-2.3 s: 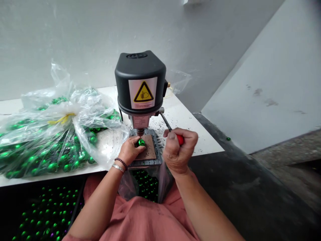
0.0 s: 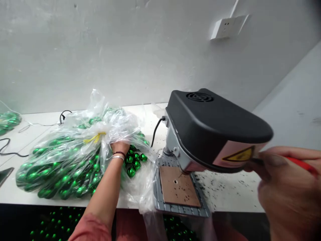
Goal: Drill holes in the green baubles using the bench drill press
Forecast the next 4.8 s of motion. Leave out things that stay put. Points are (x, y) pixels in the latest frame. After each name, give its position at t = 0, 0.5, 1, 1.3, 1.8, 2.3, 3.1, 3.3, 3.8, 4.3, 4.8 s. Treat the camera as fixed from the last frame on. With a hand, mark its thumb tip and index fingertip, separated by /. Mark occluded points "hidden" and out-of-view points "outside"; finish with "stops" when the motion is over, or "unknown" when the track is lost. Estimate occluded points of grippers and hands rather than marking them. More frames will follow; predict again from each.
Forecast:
drill press feed lever with red handle: hidden hidden (296, 174) (300, 178) (306, 181) (310, 184) (311, 185) (310, 185) (309, 185) (309, 187) (291, 205)
green bauble: hidden hidden hidden (137, 161) (160, 181) (168, 186) (174, 185) (170, 184) (174, 180) (176, 178) (177, 179)
green bauble: hidden hidden hidden hidden (155, 194) (163, 204) hidden hidden hidden hidden hidden
left hand: (131, 136)/(131, 137) (138, 152)/(137, 150) (145, 172)/(144, 162) (141, 165)/(135, 155) (157, 180)/(159, 177) (173, 189)/(165, 178) (179, 193)/(174, 176) (175, 190)/(169, 178) (179, 187)/(173, 173) (183, 187)/(176, 177) (181, 187)/(175, 182)

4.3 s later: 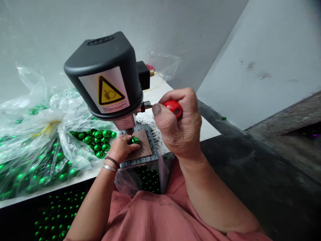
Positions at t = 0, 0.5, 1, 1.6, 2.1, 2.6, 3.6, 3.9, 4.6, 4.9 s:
drill press feed lever with red handle: (172, 109) (171, 128) (168, 136) (170, 97) (170, 98) (171, 99) (172, 121) (171, 129) (167, 138) (171, 92)
green bauble: (134, 141) (135, 141) (134, 141) (135, 163) hidden hidden hidden hidden hidden hidden
green bauble: hidden hidden hidden hidden (124, 148) (126, 142) (135, 142) stops
left hand: (139, 145)/(136, 140) (138, 145)/(135, 144) (138, 145)/(135, 145) (139, 172)/(139, 160) (124, 144)/(124, 143) (130, 143)/(128, 138) (138, 146)/(136, 137) stops
right hand: (157, 107)/(161, 108) (156, 124)/(162, 124) (156, 135)/(160, 132) (153, 91)/(161, 98) (153, 94)/(160, 98) (155, 95)/(161, 98) (156, 117)/(162, 119) (158, 126)/(162, 124) (156, 137)/(159, 133) (154, 93)/(159, 97)

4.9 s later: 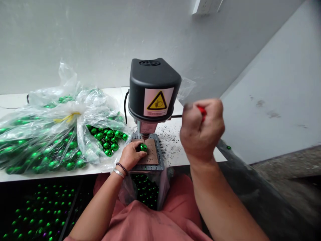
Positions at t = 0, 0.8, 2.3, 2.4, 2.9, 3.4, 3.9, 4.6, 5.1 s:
drill press feed lever with red handle: (201, 111) (193, 84) (194, 83) (194, 83) (197, 137) (189, 147) (202, 108) (201, 98) (203, 100)
green bauble: hidden hidden hidden hidden hidden hidden hidden (135, 151) (141, 147)
left hand: (145, 153)/(145, 145) (128, 143)/(128, 136) (144, 151)/(143, 142) (145, 151)/(144, 143) (145, 152)/(144, 146) (145, 152)/(144, 144) (145, 152)/(144, 148) (135, 149)/(136, 144) (143, 151)/(143, 144)
right hand: (186, 109)/(188, 113) (182, 75)/(184, 86) (183, 75)/(189, 87) (182, 74)/(189, 86) (186, 130)/(187, 131) (178, 143)/(181, 141) (190, 107)/(188, 113) (191, 87)/(189, 99) (193, 90)/(190, 101)

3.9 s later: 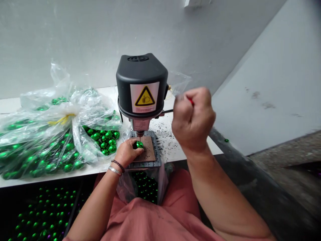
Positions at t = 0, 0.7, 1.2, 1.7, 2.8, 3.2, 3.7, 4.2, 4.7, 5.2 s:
drill press feed lever with red handle: (191, 102) (190, 92) (192, 94) (192, 95) (181, 142) (189, 114) (183, 86) (183, 88) (186, 89) (186, 88)
green bauble: hidden (131, 149) (138, 145) (141, 145) (141, 145) (140, 145) hidden hidden hidden hidden
green bauble: hidden hidden hidden hidden hidden hidden hidden hidden (125, 143) (136, 143)
left hand: (142, 150)/(141, 146) (131, 147)/(132, 143) (140, 148)/(139, 142) (143, 149)/(142, 140) (144, 149)/(143, 143) (143, 149)/(143, 145) (115, 141)/(115, 138) (120, 143)/(117, 135) (125, 142)/(126, 137) (139, 146)/(137, 141)
right hand: (179, 102)/(178, 108) (179, 82)/(179, 94) (181, 85)/(179, 96) (181, 86)/(181, 96) (170, 141)/(170, 137) (182, 108)/(178, 113) (175, 76)/(172, 88) (176, 76)/(173, 89) (178, 78)/(177, 92) (179, 76)/(181, 92)

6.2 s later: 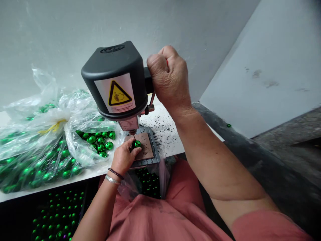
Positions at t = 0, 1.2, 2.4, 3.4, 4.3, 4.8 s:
drill press feed lever with red handle: (165, 64) (172, 75) (167, 143) (165, 67) stops
green bauble: hidden hidden hidden (124, 155) (134, 144) (131, 142)
left hand: (139, 148)/(136, 140) (140, 147)/(137, 139) (139, 147)/(137, 140) (116, 145)/(124, 147) (137, 146)/(135, 138) (134, 144)/(132, 139)
right hand: (152, 51)/(162, 70) (155, 64)/(165, 79) (160, 139)/(160, 140) (152, 57)/(160, 72) (151, 55)/(160, 71) (150, 55)/(161, 71)

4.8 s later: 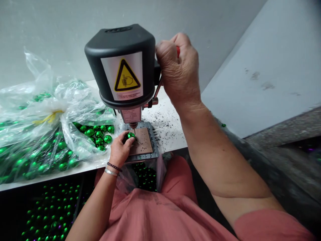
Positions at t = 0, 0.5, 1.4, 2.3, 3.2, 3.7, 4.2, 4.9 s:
drill press feed lever with red handle: (177, 51) (177, 51) (183, 72) (176, 131) hidden hidden (176, 59) (176, 53)
green bauble: (130, 137) (131, 137) (137, 138) (136, 139) (134, 152) hidden hidden hidden
green bauble: hidden hidden hidden hidden hidden hidden (106, 131) (127, 140)
left hand: (133, 138)/(132, 133) (135, 138)/(133, 133) (139, 142)/(135, 133) (139, 142)/(136, 134) (135, 157)/(134, 146) (110, 140)/(109, 136) (110, 134)/(107, 126) (130, 143)/(125, 135)
right hand: (160, 38)/(170, 58) (163, 35)/(170, 58) (168, 64)/(172, 77) (165, 125)/(168, 124) unknown

